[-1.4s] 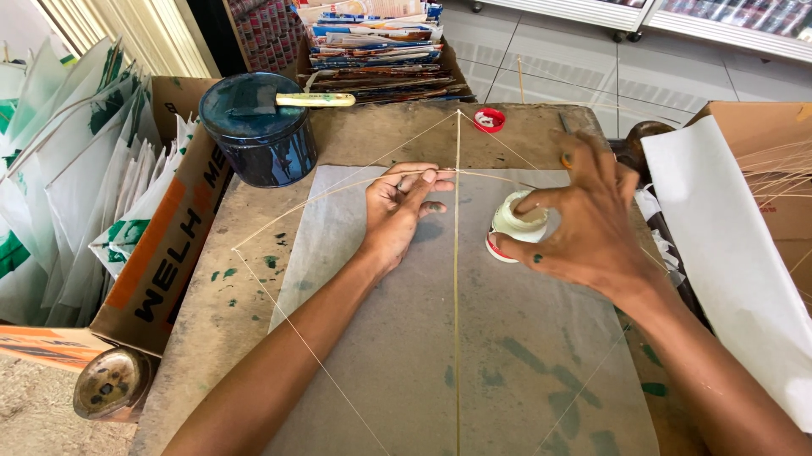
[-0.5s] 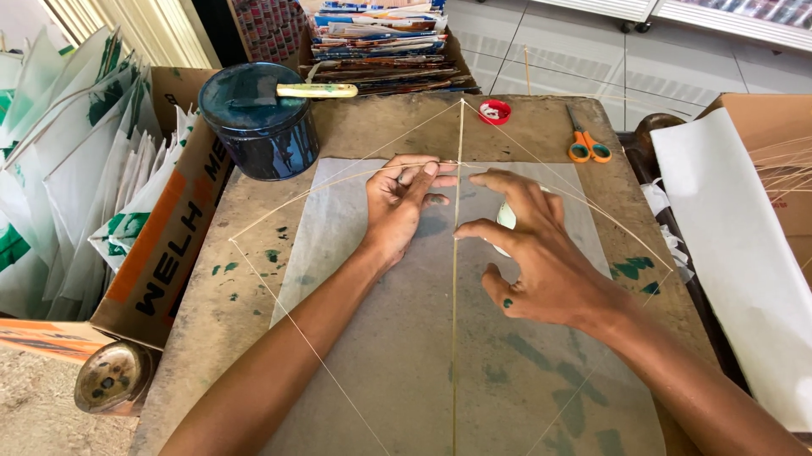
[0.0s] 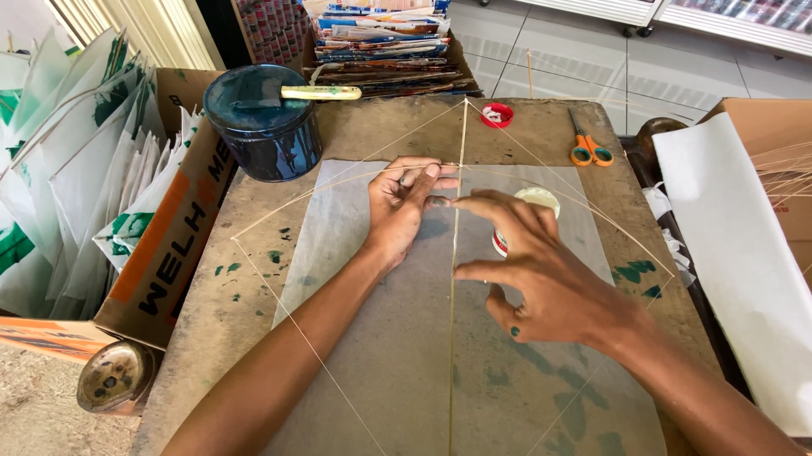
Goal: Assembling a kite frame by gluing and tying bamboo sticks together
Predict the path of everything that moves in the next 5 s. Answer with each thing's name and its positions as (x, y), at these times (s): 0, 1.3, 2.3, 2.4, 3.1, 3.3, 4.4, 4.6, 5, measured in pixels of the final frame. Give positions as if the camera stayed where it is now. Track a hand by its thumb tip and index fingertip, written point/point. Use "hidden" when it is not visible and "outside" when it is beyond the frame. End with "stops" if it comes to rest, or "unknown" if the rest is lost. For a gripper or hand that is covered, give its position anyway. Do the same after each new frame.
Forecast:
bamboo and string kite frame: (454, 253) (452, 252) (453, 252) (453, 250) (455, 254) (457, 252) (468, 235) (463, 232) (462, 226)
left hand: (436, 173)/(438, 165) (432, 171)/(434, 163) (432, 171)/(433, 163) (431, 170)/(432, 162) (428, 169)/(430, 160) (429, 169)/(431, 159) (444, 213)/(460, 208) (459, 251)/(467, 230) (468, 255)/(470, 225)
right hand: (501, 298)/(457, 285) (502, 291)/(456, 283) (509, 272)/(447, 245) (511, 279)/(444, 264) (482, 307)/(466, 272) (463, 346)/(476, 254) (477, 288)/(501, 238) (477, 279)/(498, 235) (471, 271)/(490, 238)

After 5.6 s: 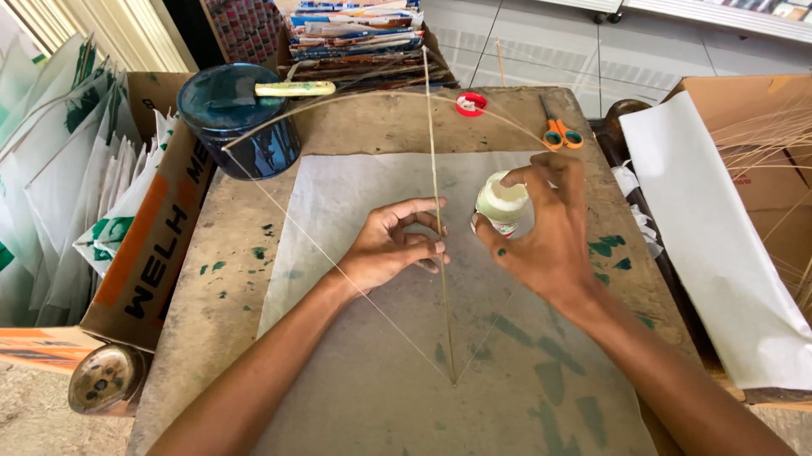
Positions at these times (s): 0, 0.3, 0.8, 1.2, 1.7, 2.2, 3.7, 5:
bamboo and string kite frame: (436, 203) (441, 199) (444, 199) (445, 196) (446, 191) (442, 179) (441, 172) (443, 172)
left hand: (443, 245)/(446, 201) (443, 242)/(447, 214) (444, 248)/(448, 220) (447, 258)/(451, 219) (446, 255)/(451, 229) stops
right hand: (484, 220)/(508, 186) (485, 216)/(504, 197) (479, 220)/(496, 198) (482, 220)/(493, 203) (496, 225)/(503, 188) (487, 236)/(451, 208) (481, 237)/(448, 200) (476, 239)/(444, 192)

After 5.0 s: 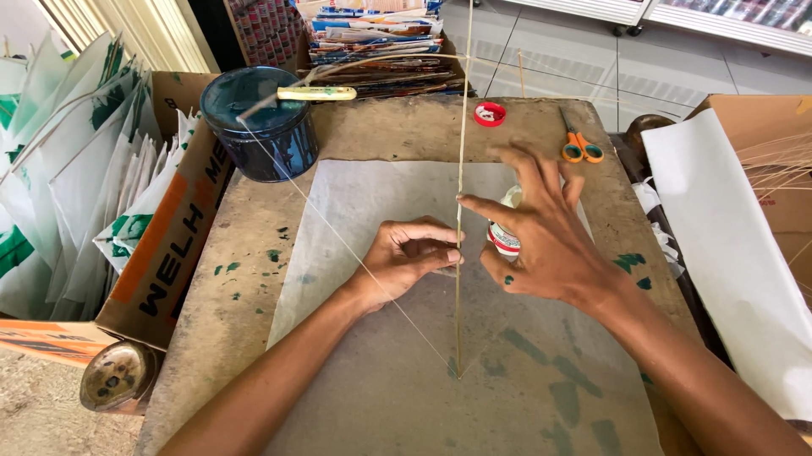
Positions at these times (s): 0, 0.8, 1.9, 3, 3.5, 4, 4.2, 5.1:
bamboo and string kite frame: (461, 182) (461, 180) (460, 176) (460, 182) (458, 174) (460, 173) (460, 172) (462, 158)
right hand: (493, 252)/(462, 203) (482, 234)/(451, 176) (485, 249)/(467, 185) (488, 219)/(480, 190) (496, 235)/(514, 215) (495, 232)/(511, 217) (493, 233)/(510, 219) (505, 242)/(471, 216)

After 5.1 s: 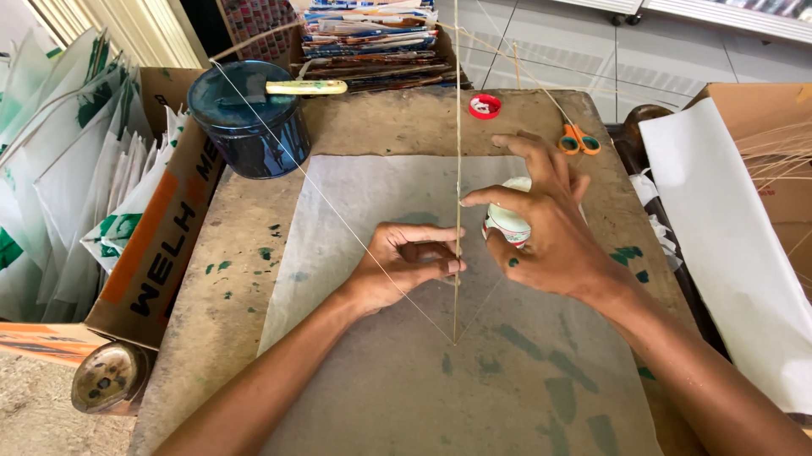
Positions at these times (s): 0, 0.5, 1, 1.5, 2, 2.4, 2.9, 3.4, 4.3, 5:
right hand: (502, 238)/(468, 211) (502, 234)/(470, 207) (503, 246)/(460, 218) (501, 240)/(458, 202) (499, 240)/(457, 201) (503, 250)/(458, 223) (495, 248)/(454, 201) (503, 238)/(460, 181) (498, 255)/(459, 217) (498, 251)/(459, 215)

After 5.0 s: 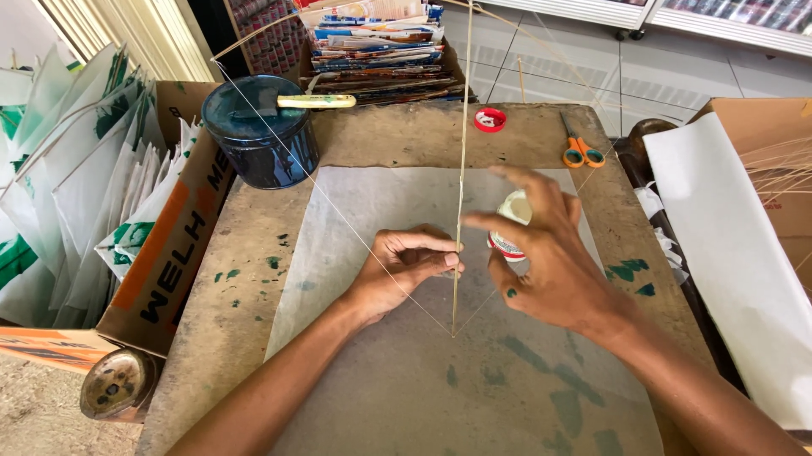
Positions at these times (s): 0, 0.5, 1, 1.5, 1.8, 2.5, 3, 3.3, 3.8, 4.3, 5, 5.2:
right hand: (502, 260)/(463, 225) (505, 255)/(460, 214) (507, 231)/(472, 173) (489, 233)/(472, 160) (492, 242)/(463, 179) (484, 259)/(461, 203) (483, 276)/(458, 246) (485, 277)/(460, 240) (486, 276)/(461, 244) (482, 260)/(469, 207) (465, 287)/(475, 210) (461, 295)/(484, 209)

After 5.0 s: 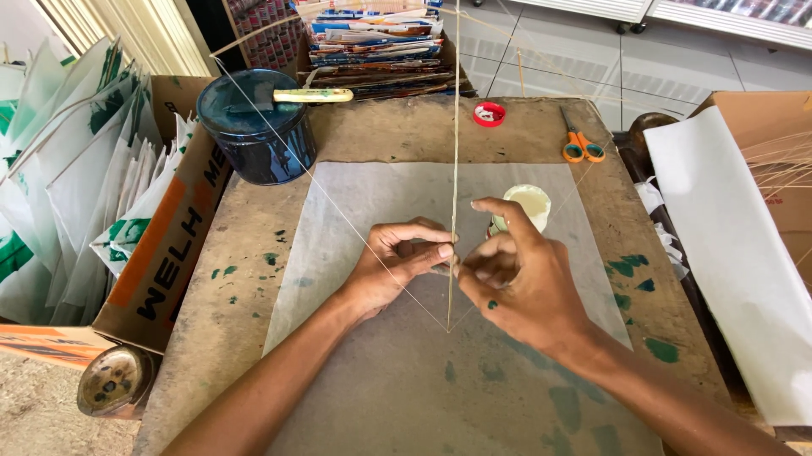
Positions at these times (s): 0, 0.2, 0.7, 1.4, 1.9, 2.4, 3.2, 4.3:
bamboo and string kite frame: (457, 144) (457, 147) (464, 156) (464, 170) (450, 176) stops
left hand: (448, 257)/(453, 239) (450, 258)/(455, 240) (439, 252)/(452, 231) (447, 307)/(449, 281) (456, 331)/(457, 288) (456, 326)/(449, 282) (459, 326)/(451, 286) (460, 328)/(452, 297)
right hand: (463, 281)/(473, 204) (459, 289)/(482, 203) (464, 284)/(496, 202) (462, 279)/(491, 205) (462, 281)/(486, 212) (482, 245)/(494, 194) (513, 243)/(518, 207) (487, 244)/(516, 215)

